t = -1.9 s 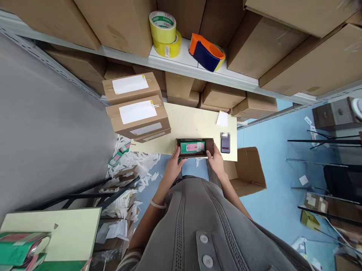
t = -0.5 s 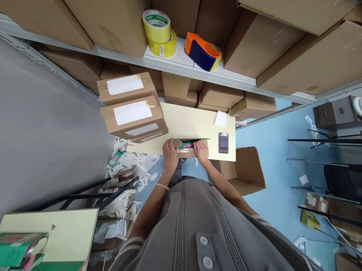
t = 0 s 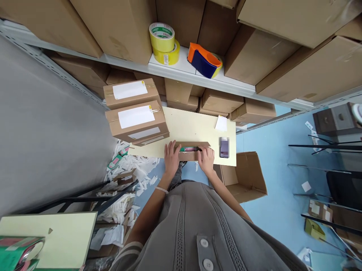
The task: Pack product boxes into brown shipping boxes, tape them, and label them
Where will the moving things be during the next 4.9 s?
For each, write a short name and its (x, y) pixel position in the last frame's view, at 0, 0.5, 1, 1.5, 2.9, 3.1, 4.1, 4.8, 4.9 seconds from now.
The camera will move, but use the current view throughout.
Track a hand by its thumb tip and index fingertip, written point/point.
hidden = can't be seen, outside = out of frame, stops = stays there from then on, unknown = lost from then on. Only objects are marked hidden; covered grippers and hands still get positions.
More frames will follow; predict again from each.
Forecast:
orange and blue tape dispenser: (204, 61) (204, 61) (204, 61) (203, 64) (203, 147) (203, 147) (187, 144) stops
left hand: (176, 154)/(181, 146) (186, 155)/(186, 145) (183, 159)/(191, 148) (179, 159)/(188, 147) (191, 149)/(191, 147) (192, 152)/(192, 147) (171, 145)/(166, 141) (165, 143)/(168, 147) (168, 142)/(169, 146)
right hand: (199, 152)/(197, 148) (194, 151)/(192, 141) (210, 87)/(209, 77) (209, 65)/(210, 74) (211, 135)/(213, 145) (211, 135)/(213, 145) (195, 134)/(203, 144) stops

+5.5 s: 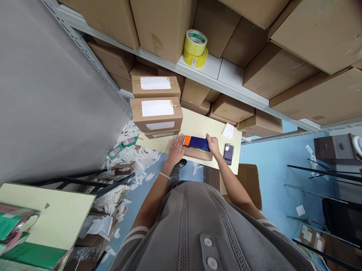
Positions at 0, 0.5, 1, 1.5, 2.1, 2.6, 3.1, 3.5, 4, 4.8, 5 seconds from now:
small brown shipping box: (196, 152) (196, 153) (198, 152) (199, 149) (199, 148) (201, 144) (206, 132) (203, 131) (206, 132) stops
orange and blue tape dispenser: (197, 143) (196, 144) (200, 144) (242, 154) (222, 154) (223, 155) (217, 150) (217, 148) (219, 154) (209, 162) (207, 162)
left hand: (185, 147)/(187, 138) (191, 156)/(189, 143) (191, 155)/(188, 139) (191, 155)/(188, 139) (192, 155)/(188, 139) (192, 150)/(189, 136) (203, 130)/(204, 121) (205, 147)/(216, 135) stops
right hand: (207, 133)/(210, 144) (202, 135)/(209, 145) (201, 138)/(211, 144) (242, 153)/(246, 157) (218, 151)/(225, 154) (220, 151)/(226, 156) (223, 142)/(220, 146) (219, 147)/(222, 143) (223, 158)/(224, 148) (214, 166)/(214, 156) (213, 164)/(212, 156)

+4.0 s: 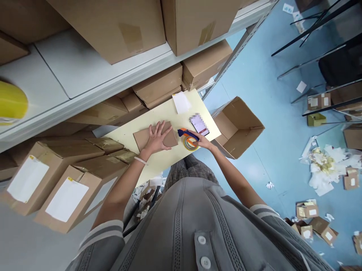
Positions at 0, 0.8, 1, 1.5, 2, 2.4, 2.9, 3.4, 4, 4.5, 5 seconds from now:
orange and blue tape dispenser: (189, 139) (187, 153) (186, 154) (186, 156) (190, 154) (194, 152) (200, 149) (39, 74) (56, 70) stops
left hand: (171, 148)/(171, 127) (172, 150)/(171, 127) (172, 150)/(171, 127) (172, 150)/(171, 127) (173, 150)/(172, 127) (173, 150)/(172, 127) (173, 148)/(171, 125) (173, 149)/(170, 126) (156, 135)/(150, 122) (136, 140)/(137, 136) (142, 151)/(139, 155)
right hand: (194, 144)/(188, 131) (192, 157)/(186, 146) (190, 156)/(185, 147) (189, 157)/(184, 150) unknown

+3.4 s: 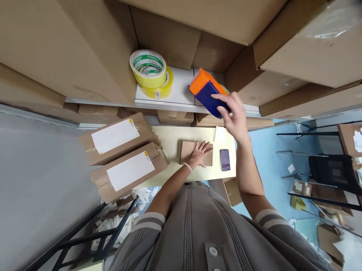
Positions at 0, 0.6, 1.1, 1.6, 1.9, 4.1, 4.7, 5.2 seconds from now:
small brown shipping box: (196, 154) (195, 152) (197, 154) (200, 160) (199, 161) (199, 158) (202, 162) (202, 162)
left hand: (205, 169)/(213, 149) (204, 151)/(203, 139) (185, 146)/(185, 143) (186, 158)/(180, 159) (191, 160)/(182, 155) unknown
right hand: (220, 109)/(214, 99) (229, 136)/(228, 132) (214, 158)/(211, 159) (218, 159)/(210, 159) (208, 162)/(213, 155) (221, 159)/(211, 157) (215, 153)/(214, 150) (215, 141)/(217, 132)

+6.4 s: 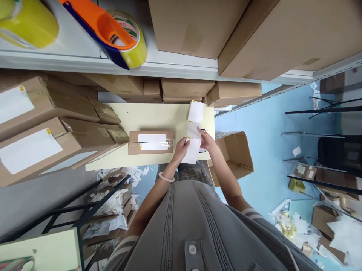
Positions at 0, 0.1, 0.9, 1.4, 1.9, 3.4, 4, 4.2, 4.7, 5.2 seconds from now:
white shipping label: (191, 151) (190, 152) (187, 155) (163, 165) (127, 167) (113, 183) (79, 186) (40, 206) outside outside
white label backing paper: hidden hidden hidden hidden hidden hidden (77, 190) (33, 213) outside outside
left hand: (191, 141)/(192, 142) (189, 142)/(190, 143) (183, 146)/(187, 143) (161, 153)/(161, 156) (115, 157)/(125, 152) (110, 184)/(121, 170) (56, 192)/(78, 185) outside/(27, 213) outside outside

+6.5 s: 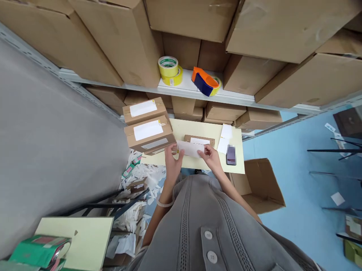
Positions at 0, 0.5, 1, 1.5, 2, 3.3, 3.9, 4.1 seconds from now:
white shipping label: (190, 149) (202, 150) (201, 144) (201, 145) stops
left hand: (183, 150)/(178, 145) (192, 150)/(190, 152) (192, 142)/(192, 143) (192, 145)/(191, 146) (192, 145)/(191, 147) (191, 148)/(194, 141) (188, 150)/(193, 141) (188, 149)/(193, 141)
right hand: (198, 151)/(200, 152) (211, 151)/(214, 152) (209, 143)/(211, 145) (207, 145)/(210, 147) (207, 146)/(208, 147) (208, 151)/(209, 143) stops

